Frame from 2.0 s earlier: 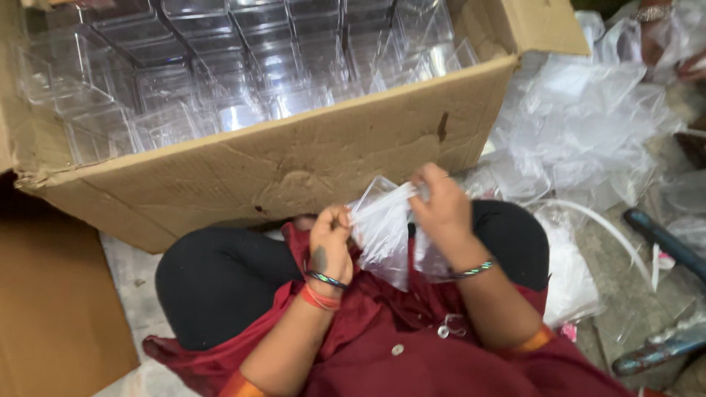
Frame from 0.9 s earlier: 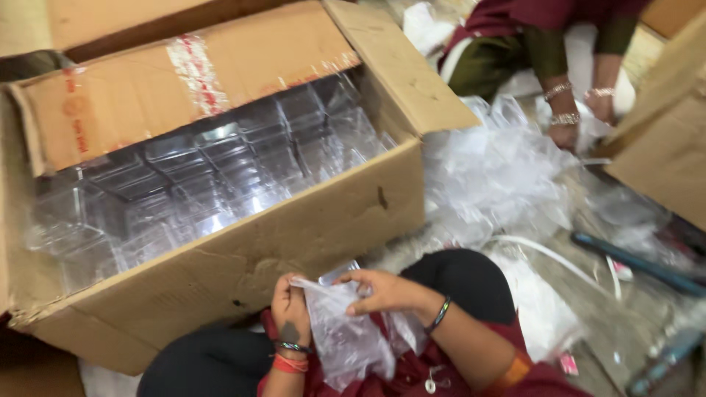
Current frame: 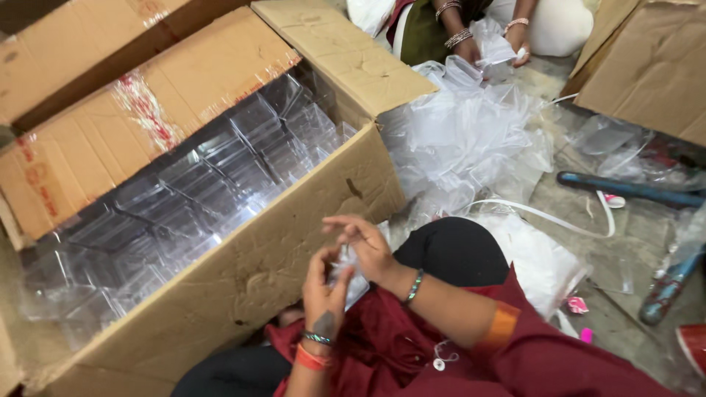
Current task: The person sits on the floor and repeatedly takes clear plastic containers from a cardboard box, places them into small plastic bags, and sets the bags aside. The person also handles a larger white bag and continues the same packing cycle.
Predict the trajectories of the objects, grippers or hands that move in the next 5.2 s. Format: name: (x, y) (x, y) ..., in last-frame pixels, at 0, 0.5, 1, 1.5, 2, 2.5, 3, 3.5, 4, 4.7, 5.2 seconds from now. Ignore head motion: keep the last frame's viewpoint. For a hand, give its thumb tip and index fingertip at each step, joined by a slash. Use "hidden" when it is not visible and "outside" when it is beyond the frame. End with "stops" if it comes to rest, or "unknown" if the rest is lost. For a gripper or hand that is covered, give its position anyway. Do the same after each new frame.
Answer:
small clear plastic bag: (351, 276) (353, 267) (364, 261) (367, 256) (375, 266) (388, 271) (387, 264) (382, 259) (376, 280) (370, 300) (365, 285)
left hand: (349, 270)/(336, 258) (330, 271)/(317, 259) (338, 269)/(334, 273) (341, 268)/(338, 274) (349, 276)/(342, 288) (356, 284)/(343, 291) (361, 274)/(353, 279) (353, 262)/(347, 257) (351, 272)/(342, 255) (321, 281)/(320, 280) (326, 278)/(321, 263)
right hand: (350, 233)/(331, 227) (346, 245)/(340, 245) (463, 158)/(505, 168) (391, 131)/(411, 130) (368, 106)/(384, 98) (373, 116)/(383, 107) (378, 94)/(384, 84) (403, 223)/(397, 201) (371, 258)/(361, 216) (372, 268)/(380, 265) (363, 253)/(355, 249)

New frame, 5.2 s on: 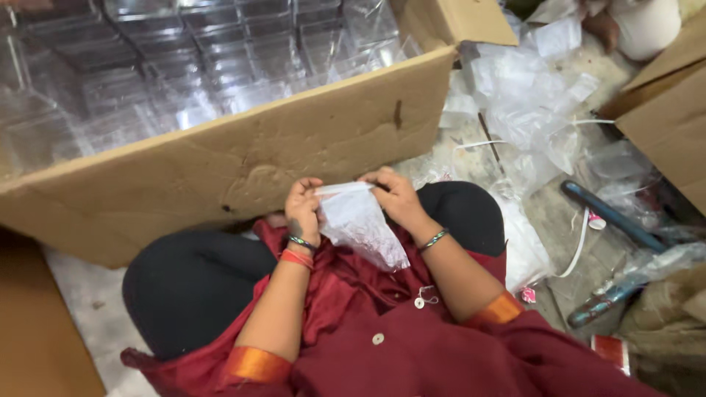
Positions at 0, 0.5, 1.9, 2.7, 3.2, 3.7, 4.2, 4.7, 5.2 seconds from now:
small clear plastic bag: (359, 221) (341, 238) hidden hidden hidden hidden hidden hidden hidden
white packet of milk bags: (523, 240) (523, 240) (507, 224) (471, 266) (497, 273) (467, 260) (478, 268) (499, 264) (494, 264)
white plastic strap: (578, 245) (578, 245) (578, 245) (578, 245) (561, 150) outside (577, 236) stops
left hand: (319, 201)/(318, 184) (305, 192)/(307, 195) unknown
right hand: (372, 190)/(364, 182) (357, 222)/(352, 206) (500, 241)/(499, 240) (485, 301)/(471, 303) (637, 197)/(627, 197) outside (499, 276)/(504, 271) (459, 274)/(458, 269) (455, 280)/(452, 277)

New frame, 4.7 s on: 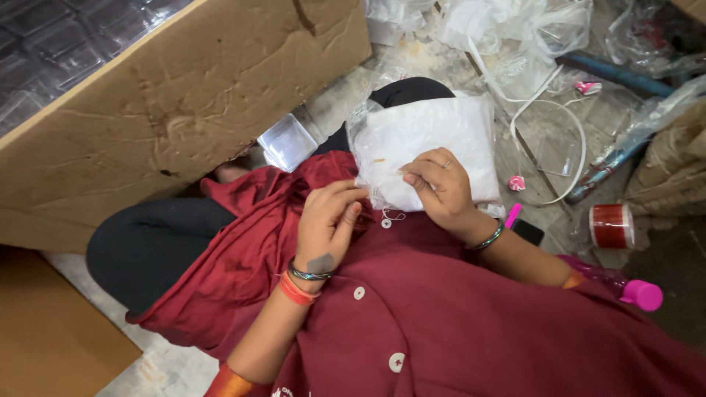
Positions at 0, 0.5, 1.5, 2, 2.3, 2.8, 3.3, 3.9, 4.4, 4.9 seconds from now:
white packet of milk bags: (428, 152) (425, 156) (414, 158) (468, 149) (444, 194) (430, 188) stops
left hand: (357, 207)/(360, 194) (383, 226)/(381, 197) (351, 195)/(338, 172) (415, 216)/(423, 190) (382, 173)/(390, 164) (365, 172)/(368, 162) (376, 158)/(373, 152) (377, 153)/(375, 151) (373, 153)/(362, 155) (360, 158)/(358, 155)
right hand: (407, 177)/(405, 172) (408, 185)/(405, 183) (405, 208)/(389, 190) (527, 133)/(511, 151) (448, 132)/(442, 141) (413, 157)/(421, 127) (407, 165)/(413, 137) (405, 168)/(411, 133) (411, 165)/(420, 130) (381, 184)/(396, 127)

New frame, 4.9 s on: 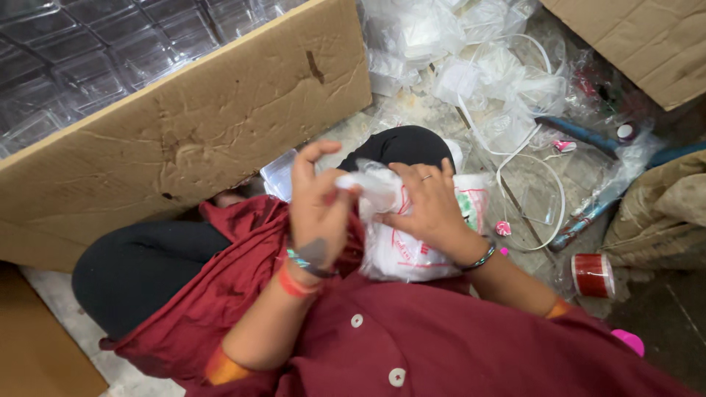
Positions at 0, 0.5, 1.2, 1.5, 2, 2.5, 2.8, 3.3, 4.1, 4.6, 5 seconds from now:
white packet of milk bags: (425, 226) (456, 212) (512, 189) stops
bunch of thin white plastic bags: (366, 187) (125, 272) (297, 190) (290, 184) (300, 184) (304, 192) (312, 189) (324, 205) (330, 187) (318, 192) (372, 109)
left hand: (359, 192)/(358, 190) outside (294, 166)/(284, 150) (275, 159)/(270, 154) (281, 155)/(276, 154) (275, 154)/(277, 160) (259, 146)/(270, 154) (278, 178)/(276, 175) (289, 180)/(293, 169) (258, 162)/(256, 153) (298, 184)/(284, 179)
right hand: (376, 219)/(393, 167) (446, 184)/(459, 171) (305, 158)/(297, 161) (294, 138)/(291, 146) (312, 140)/(308, 143) (305, 137)/(299, 146) (322, 135)/(310, 144) (319, 154)/(321, 143) (321, 135)/(315, 135) (310, 162)/(299, 161) (401, 61)/(383, 58)

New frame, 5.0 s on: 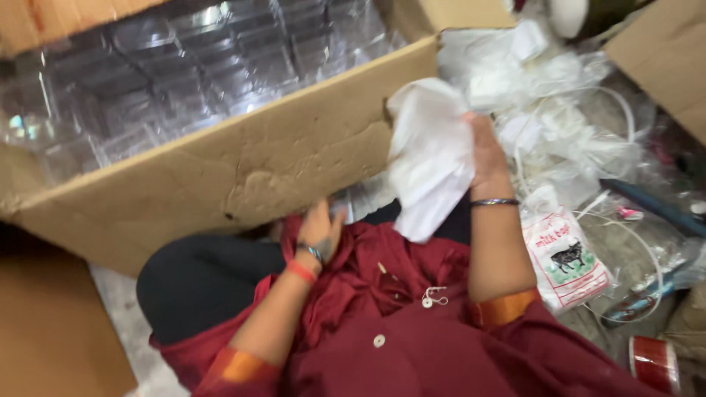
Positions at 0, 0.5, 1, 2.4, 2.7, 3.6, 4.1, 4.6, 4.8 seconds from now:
open cardboard box of clear containers: (221, 116) (221, 116) (221, 116) (233, 85) (215, 69) (224, 73) (222, 75) (210, 72) (210, 72)
bunch of thin white plastic bags: (430, 157) (469, 119) (398, 195) (407, 159) (394, 169) (381, 173) (381, 174) (355, 200) (339, 204)
clear square plastic container: (346, 204) (346, 204) (337, 210) (344, 182) (332, 186) (318, 209) (315, 205) (310, 207) (308, 207)
left hand: (342, 214)/(329, 207) (356, 235)/(353, 239) (318, 165)/(313, 174) (288, 115)/(242, 79) (294, 112)/(251, 78) (258, 127)/(209, 101) (233, 152)/(195, 137) (326, 192)/(285, 168) (338, 195)/(320, 178)
right hand: (469, 116)/(449, 109) (501, 60)/(496, 56) (341, 203)/(344, 184) (344, 185)/(351, 160) (338, 187)/(336, 155) (330, 202)/(315, 182) (330, 199)/(322, 177) (318, 181)/(325, 180) (323, 176)/(324, 180)

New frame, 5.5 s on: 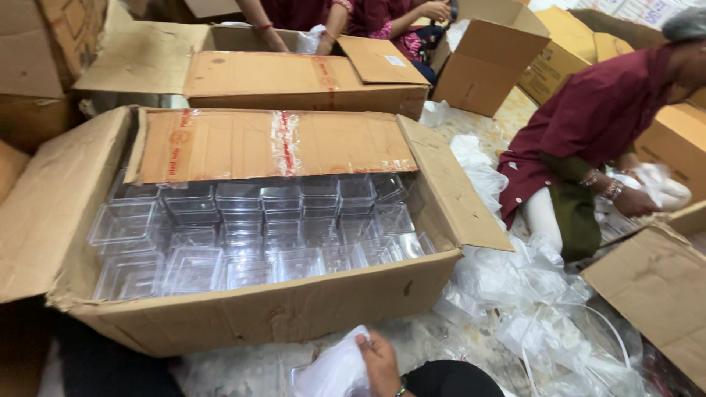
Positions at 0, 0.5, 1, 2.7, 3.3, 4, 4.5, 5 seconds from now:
bunch of thin white plastic bags: (334, 369) (325, 376) (321, 386) (322, 384) (318, 382) (307, 379) (360, 391) (474, 310)
left hand: (332, 375)/(324, 366) (324, 380)/(311, 369) (306, 379)/(289, 364) (313, 373)/(310, 370) (290, 351)/(290, 349) (262, 351)/(262, 343) (309, 327)/(311, 310) (300, 275)/(285, 256)
right hand: (358, 336)/(351, 338) (340, 345)/(336, 347) (336, 350)/(337, 347) (351, 391)/(341, 384) (339, 363)/(330, 356) (316, 370)/(314, 363) (373, 370)/(362, 343) (521, 301)/(504, 279)

